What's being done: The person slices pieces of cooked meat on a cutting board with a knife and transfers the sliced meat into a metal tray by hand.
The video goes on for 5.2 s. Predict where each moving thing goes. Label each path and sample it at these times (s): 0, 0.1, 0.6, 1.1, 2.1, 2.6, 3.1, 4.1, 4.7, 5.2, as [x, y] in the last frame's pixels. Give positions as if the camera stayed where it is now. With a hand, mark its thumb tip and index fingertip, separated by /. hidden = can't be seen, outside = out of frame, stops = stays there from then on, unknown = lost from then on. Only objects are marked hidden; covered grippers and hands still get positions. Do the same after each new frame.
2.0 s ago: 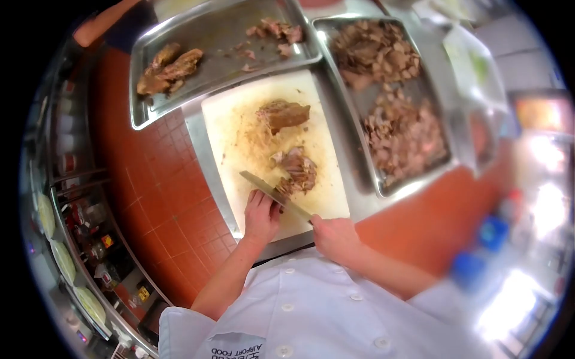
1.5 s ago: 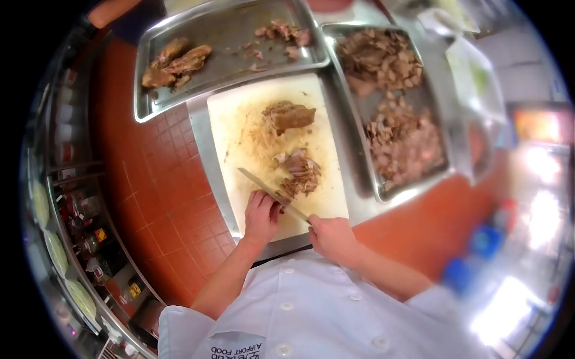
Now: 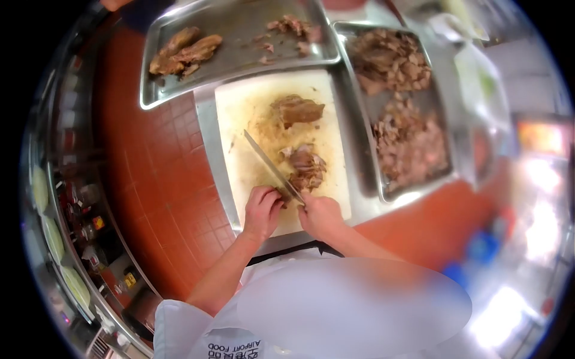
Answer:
steel cleaver: [276, 171] [279, 183] [275, 179] [272, 172] [277, 195] [272, 188] [263, 185] [348, 179] [306, 190] [432, 165]
pile of sliced meat: [303, 172] [302, 172] [303, 172] [302, 173] [300, 174] [300, 174] [300, 174] [306, 170] [304, 173] [427, 147]
left hand: [279, 201]/[279, 196] [279, 202]/[279, 197] [278, 204]/[278, 198] [276, 204]/[277, 198] [276, 204]/[276, 199] [271, 205]/[273, 201] [271, 204]/[274, 200] [292, 177]/[285, 152] [310, 178]/[303, 156] [426, 149]/[426, 126]
right hand: [299, 205]/[304, 204] [310, 222]/[315, 221] [304, 217]/[306, 214] [295, 207]/[298, 203] [308, 231]/[311, 227] [302, 224]/[306, 221] [294, 218]/[296, 214] [342, 217]/[341, 220] [302, 224]/[305, 230] [417, 197]/[417, 194]

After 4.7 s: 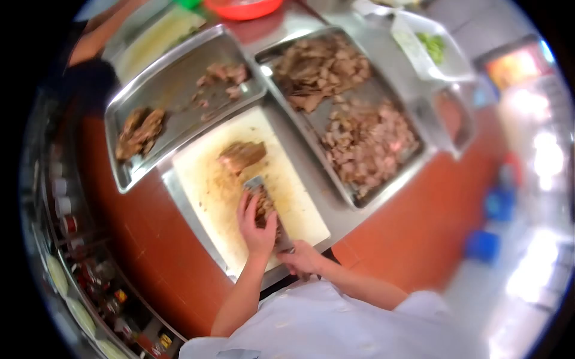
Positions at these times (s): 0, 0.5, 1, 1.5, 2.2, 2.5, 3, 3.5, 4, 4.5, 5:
steel cleaver: [274, 224] [389, 157] [383, 169] [308, 205] [297, 208] [293, 217] [300, 210] [293, 214] [263, 188] [319, 201] [324, 205]
pile of sliced meat: [265, 211] [375, 143] hidden hidden hidden hidden hidden hidden hidden hidden hidden
large chunk of cooked meat: [243, 155] [243, 155] [249, 153] [253, 203] [268, 228] [268, 220] [273, 218] [281, 216] [275, 207] [232, 189] [235, 188]
small brown piece of meat: hidden hidden hidden hidden hidden hidden hidden hidden hidden [279, 196] [281, 209]
left hand: [272, 214]/[258, 196] [373, 145]/[365, 122] [250, 162]/[246, 145] [267, 210]/[244, 207] [267, 237]/[266, 221] [270, 227]/[255, 209] [272, 220]/[257, 206] [279, 214]/[266, 206] [277, 217]/[264, 210] [228, 186]/[223, 171] [278, 217]/[279, 204]
right hand: [279, 257]/[285, 261] [382, 196]/[384, 192] [378, 208]/[379, 202] [321, 244]/[322, 239] [315, 248]/[319, 244] [313, 253]/[316, 247] [318, 248]/[322, 243] [320, 248]/[320, 240] [292, 221]/[293, 217] [330, 240]/[332, 236] [334, 244]/[335, 240]

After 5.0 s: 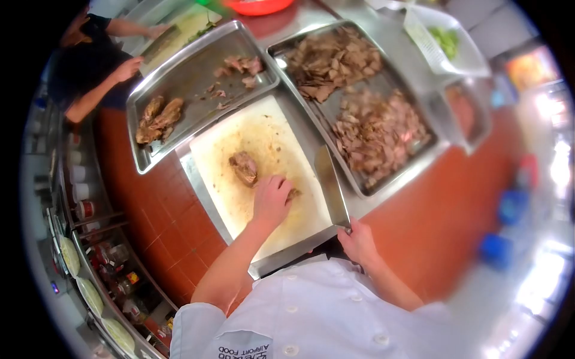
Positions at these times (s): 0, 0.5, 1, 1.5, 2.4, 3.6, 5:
steel cleaver: [332, 190] [310, 200] [291, 193] [292, 202] [287, 204] [289, 212] [282, 213]
small brown piece of meat: [290, 193] [292, 210] stops
left hand: [287, 200]/[288, 187] [291, 220]/[289, 211] [293, 216]/[295, 212] [293, 217]/[298, 211] [293, 218]/[294, 213] [291, 220]/[292, 214] [288, 223]/[289, 217]
right hand: [340, 230]/[341, 226] [331, 234]/[336, 232] [320, 218]/[323, 218] [323, 231]/[324, 229] [325, 233]/[327, 233] [323, 242]/[326, 240] [318, 241]/[321, 239]

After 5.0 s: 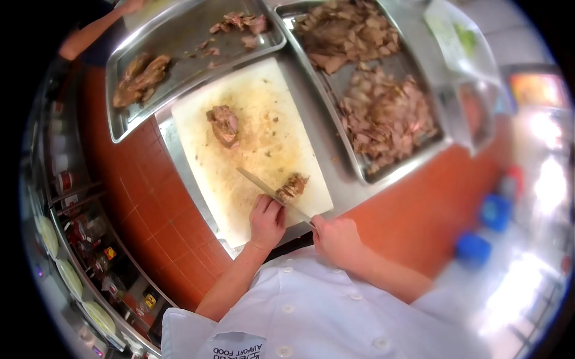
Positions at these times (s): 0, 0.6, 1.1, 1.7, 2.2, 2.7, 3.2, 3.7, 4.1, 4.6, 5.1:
steel cleaver: [275, 196] [275, 178] [274, 196] [271, 198] [267, 191] [329, 187] [300, 196] [423, 149] [390, 156] [326, 177] [294, 169]
large chunk of cooked meat: [224, 125] [224, 125] [224, 125] [224, 125] [224, 125] [224, 125] [224, 125] [224, 125] [224, 125] [239, 118] [250, 183]
left hand: [281, 207]/[283, 201] [282, 207]/[281, 201] [279, 208]/[280, 202] [278, 208]/[278, 204] [272, 208]/[268, 195] [280, 204]/[272, 180] [289, 199]/[280, 176] [383, 146]/[390, 112] [227, 135]/[206, 118] [243, 127]/[226, 117] [257, 177]/[243, 165]
right hand: [315, 231]/[319, 229] [308, 215]/[311, 211] [315, 232]/[316, 227] [311, 232]/[317, 228] [305, 222]/[308, 218] [334, 226]/[335, 230] [311, 231]/[309, 234] [414, 187]/[416, 184] [384, 201]/[380, 198] [336, 220]/[338, 214] [312, 216]/[320, 219]

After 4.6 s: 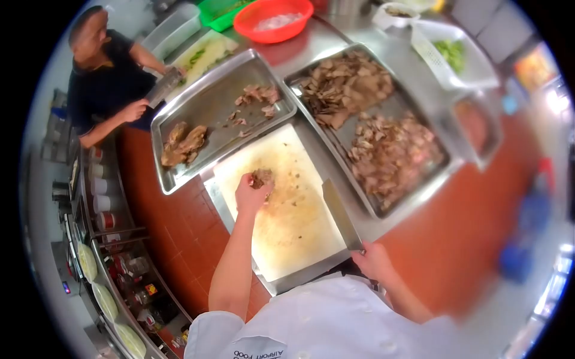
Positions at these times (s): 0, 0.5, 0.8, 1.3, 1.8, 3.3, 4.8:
steel cleaver: [341, 217] [313, 213] [290, 219] [282, 221] [277, 218] [293, 220] [297, 230]
large chunk of cooked meat: [261, 180] [281, 220] [279, 224] [279, 223] [279, 222] [279, 229] [296, 237]
left hand: [271, 184]/[257, 176] [285, 221]/[274, 213] [278, 225]/[269, 214] [279, 224]/[270, 216] [280, 224]/[268, 219] [282, 228]/[269, 220] [297, 244]/[299, 235]
right hand: [352, 252]/[355, 248] [329, 249]/[337, 252] [311, 251]/[317, 253] [305, 253]/[309, 253] [301, 249]/[304, 248] [317, 246]/[322, 245] [333, 257]/[334, 253]

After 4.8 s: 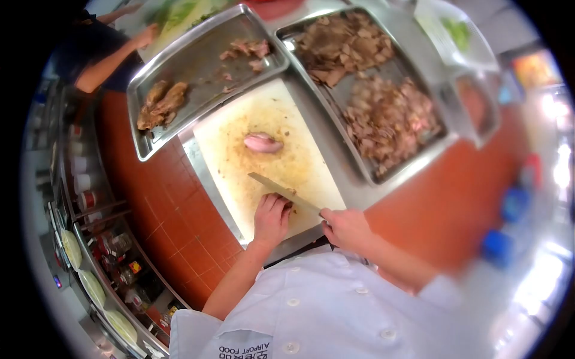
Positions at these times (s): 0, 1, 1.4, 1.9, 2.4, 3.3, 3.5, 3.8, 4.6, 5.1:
steel cleaver: [287, 194] [286, 194] [286, 195] [286, 178] [283, 195] [277, 193] [285, 197] [281, 190] [279, 193] [274, 185]
right hand: [327, 225]/[328, 220] [327, 225]/[329, 221] [326, 227]/[328, 221] [311, 203]/[312, 199] [326, 227]/[325, 219] [317, 222]/[317, 217] [322, 223]/[323, 218] [318, 218]/[318, 213] [316, 220]/[318, 217] [308, 213]/[310, 208]

